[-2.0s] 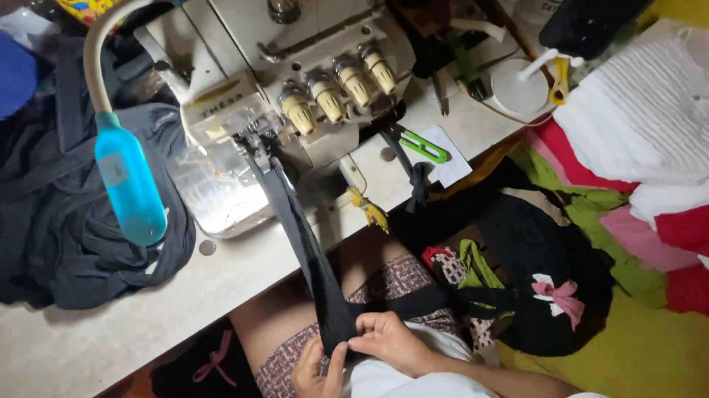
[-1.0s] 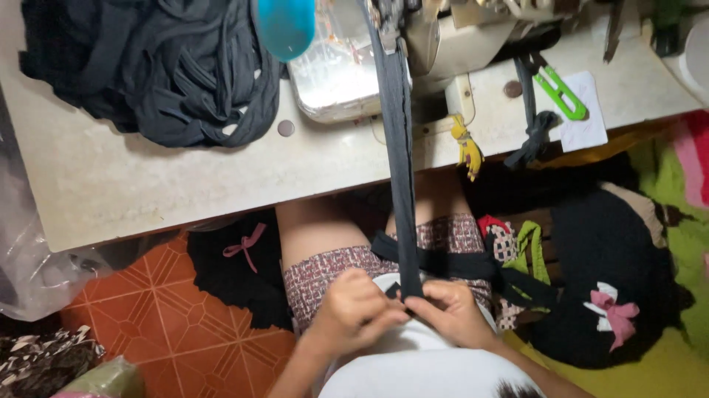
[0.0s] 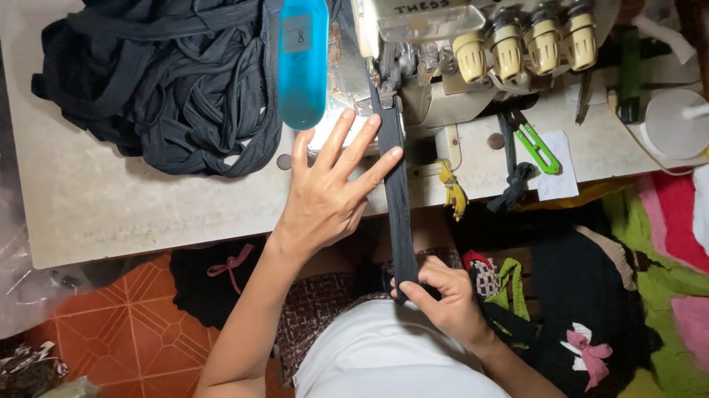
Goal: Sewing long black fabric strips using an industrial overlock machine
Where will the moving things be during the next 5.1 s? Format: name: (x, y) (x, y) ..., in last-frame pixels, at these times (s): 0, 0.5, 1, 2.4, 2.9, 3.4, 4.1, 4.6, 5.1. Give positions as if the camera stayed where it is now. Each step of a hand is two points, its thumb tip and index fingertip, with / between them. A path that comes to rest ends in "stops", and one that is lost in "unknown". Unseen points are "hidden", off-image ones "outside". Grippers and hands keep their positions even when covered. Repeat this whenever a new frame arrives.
long black fabric strip: (398, 205) (396, 185) (392, 146) (393, 166) (389, 132) (385, 104) hidden hidden hidden
long black fabric strip: (430, 295) (430, 295) (430, 295) (430, 295) (430, 295) (430, 295) (387, 284) (383, 278) (403, 288)
left hand: (363, 177)/(399, 150) (360, 183)/(398, 147) (359, 184)/(387, 143) (366, 199)/(378, 189) (355, 164)/(386, 146) (356, 152)/(385, 121) (302, 32)/outside (136, 159)/(105, 129) (392, 286)/(386, 277)
right hand: (402, 283)/(395, 292) (396, 231)/(393, 236) (389, 175)/(391, 183) (395, 204)/(389, 204) (390, 166)/(386, 172) (402, 119)/(406, 152) (400, 273)/(411, 277) (394, 284)/(404, 280) (414, 298)/(421, 289)

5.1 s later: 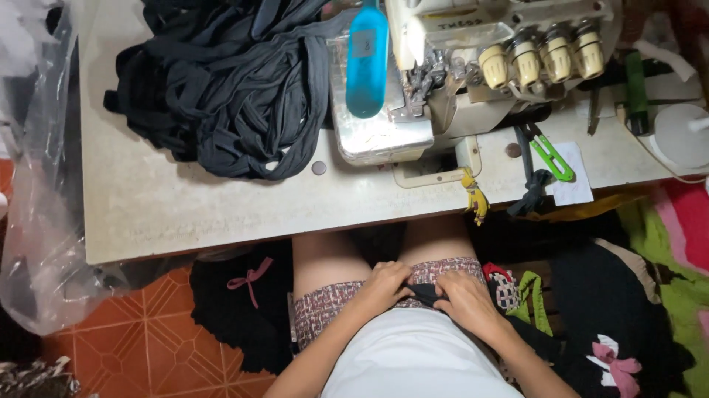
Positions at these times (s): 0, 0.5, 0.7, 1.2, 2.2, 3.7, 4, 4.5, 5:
long black fabric strip: (424, 293) (432, 288) (433, 299) (432, 239) (424, 207) (441, 187) (432, 192) (428, 208) (428, 212)
left hand: (412, 292)/(407, 283) (423, 284)/(413, 283) (423, 304)/(413, 285) (301, 197)/(320, 192) (402, 163)/(413, 110) (367, 129)/(355, 136) (361, 134)/(371, 138) (394, 164)/(418, 126) (394, 165)/(419, 125)
right hand: (434, 304)/(442, 295) (427, 299)/(436, 282) (445, 303)/(445, 300) (538, 292)/(531, 290) (407, 242)/(403, 222) (492, 230)/(496, 238) (462, 239)/(466, 216) (428, 267)/(437, 273) (423, 272)/(418, 274)

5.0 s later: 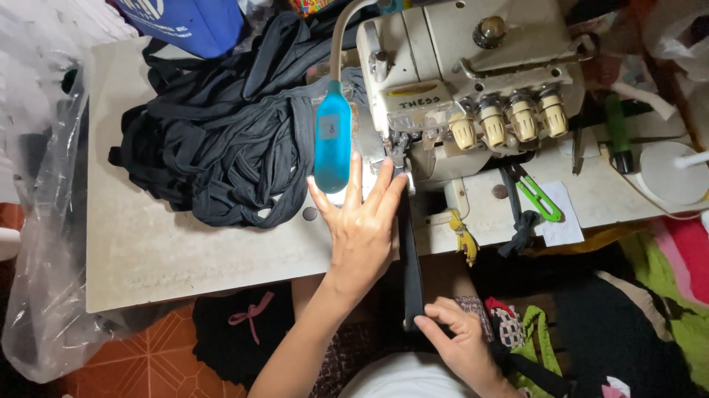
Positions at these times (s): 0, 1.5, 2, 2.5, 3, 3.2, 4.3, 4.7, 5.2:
long black fabric strip: (411, 265) (406, 221) (413, 259) (409, 273) (412, 266) (420, 260) (411, 255) (410, 261) (408, 239)
left hand: (381, 215)/(403, 178) (393, 240)/(414, 203) (386, 333)/(391, 312) (416, 362)/(418, 342) (413, 385)/(412, 379) (365, 293)/(380, 280) (369, 215)/(397, 197) (366, 219)/(392, 196) (417, 305)/(417, 298)
right hand: (416, 319)/(410, 320) (408, 237)/(401, 219) (416, 335)/(422, 329) (414, 374)/(423, 376) (419, 370)/(409, 358) (437, 375)/(427, 376) (416, 338)/(411, 334) (410, 319)/(411, 307) (411, 315)/(414, 301)

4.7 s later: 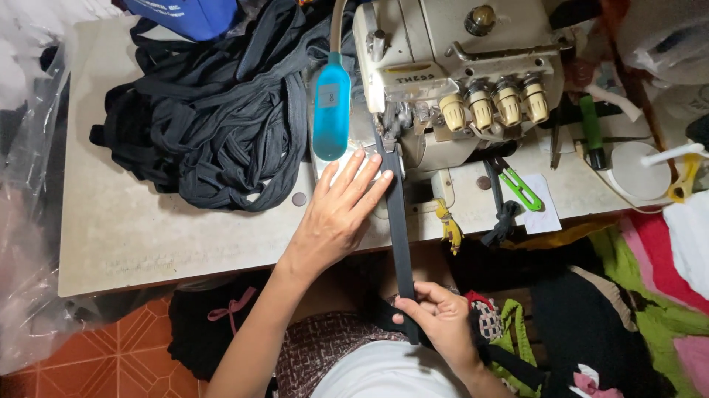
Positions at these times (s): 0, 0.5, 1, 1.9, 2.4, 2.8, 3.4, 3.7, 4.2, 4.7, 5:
long black fabric strip: (401, 243) (398, 225) (396, 228) (405, 240) (398, 212) (392, 180) (403, 148) (355, 114) (269, 54) (270, 66) (270, 66)
long black fabric strip: (476, 349) (476, 349) (476, 349) (476, 349) (476, 349) (476, 349) (476, 349) (476, 349) (394, 314) stops
left hand: (361, 198)/(387, 176) (407, 287)/(406, 282) (407, 279)/(401, 285) (382, 193)/(390, 191) (385, 194)/(388, 186) (372, 195)/(384, 184) (369, 183)/(393, 155) (370, 172)/(382, 138) (199, 55)/(187, 27) (387, 317)/(394, 302) (347, 311)/(339, 311)
right hand: (399, 302)/(399, 291) (401, 298)/(404, 285) (398, 317)/(407, 290) (415, 303)/(410, 317) (404, 247)/(395, 252) (395, 206)/(387, 213) (409, 153)/(406, 188) (423, 211)/(424, 251) (408, 319)/(419, 319) (387, 326)/(398, 332) (425, 314)/(428, 319)

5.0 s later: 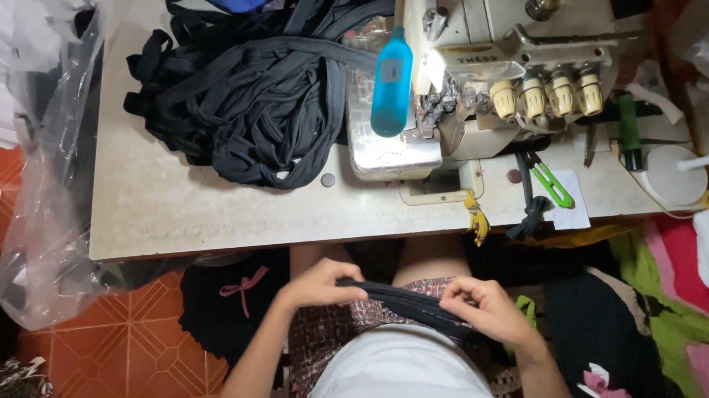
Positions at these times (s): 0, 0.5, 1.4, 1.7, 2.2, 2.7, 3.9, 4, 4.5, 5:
long black fabric strip: (408, 302) (363, 266) (413, 251) (424, 252) (432, 215) (434, 224) (425, 196) (426, 206) (439, 216) (439, 211)
left hand: (365, 295)/(357, 295) (235, 215)/(247, 197) (423, 233)/(417, 236) (443, 224)/(437, 224) (408, 156)/(412, 158) (403, 168)/(404, 171) (414, 126)/(405, 130) (407, 140)/(414, 130) (426, 175)/(434, 134) (416, 187)/(427, 150)
right hand: (442, 304)/(445, 309) (458, 322)/(446, 311) (397, 259)/(396, 232) (414, 237)/(413, 219) (447, 261)/(446, 259) (434, 286)/(448, 289) (426, 263)/(431, 276) (418, 278)/(434, 284) (436, 283)/(435, 284) (434, 286)/(435, 291)

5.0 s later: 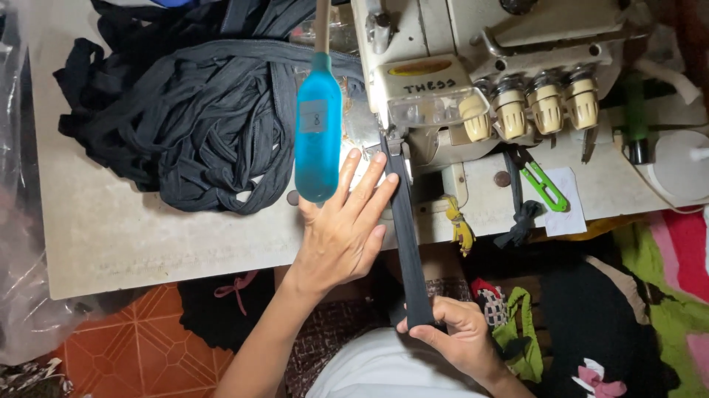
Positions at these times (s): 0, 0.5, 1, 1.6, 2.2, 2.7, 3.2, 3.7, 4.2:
long black fabric strip: (409, 249) (405, 231) (404, 203) (408, 256) (403, 268) (414, 257) (410, 265) (407, 252) (406, 223)
left hand: (382, 222)/(393, 177) (381, 226)/(397, 178) (381, 232)/(401, 184) (379, 333)/(393, 314) (404, 369)/(410, 356) (363, 295)/(374, 279) (354, 214)/(395, 195) (352, 215)/(392, 194) (355, 224)/(393, 195)
right hand: (408, 328)/(411, 330) (398, 290)/(410, 292) (397, 233)/(406, 242) (411, 332)/(426, 342) (403, 390)/(418, 380) (418, 377)/(408, 376) (411, 350)/(409, 359) (406, 324)/(407, 335) (401, 278)/(413, 275)

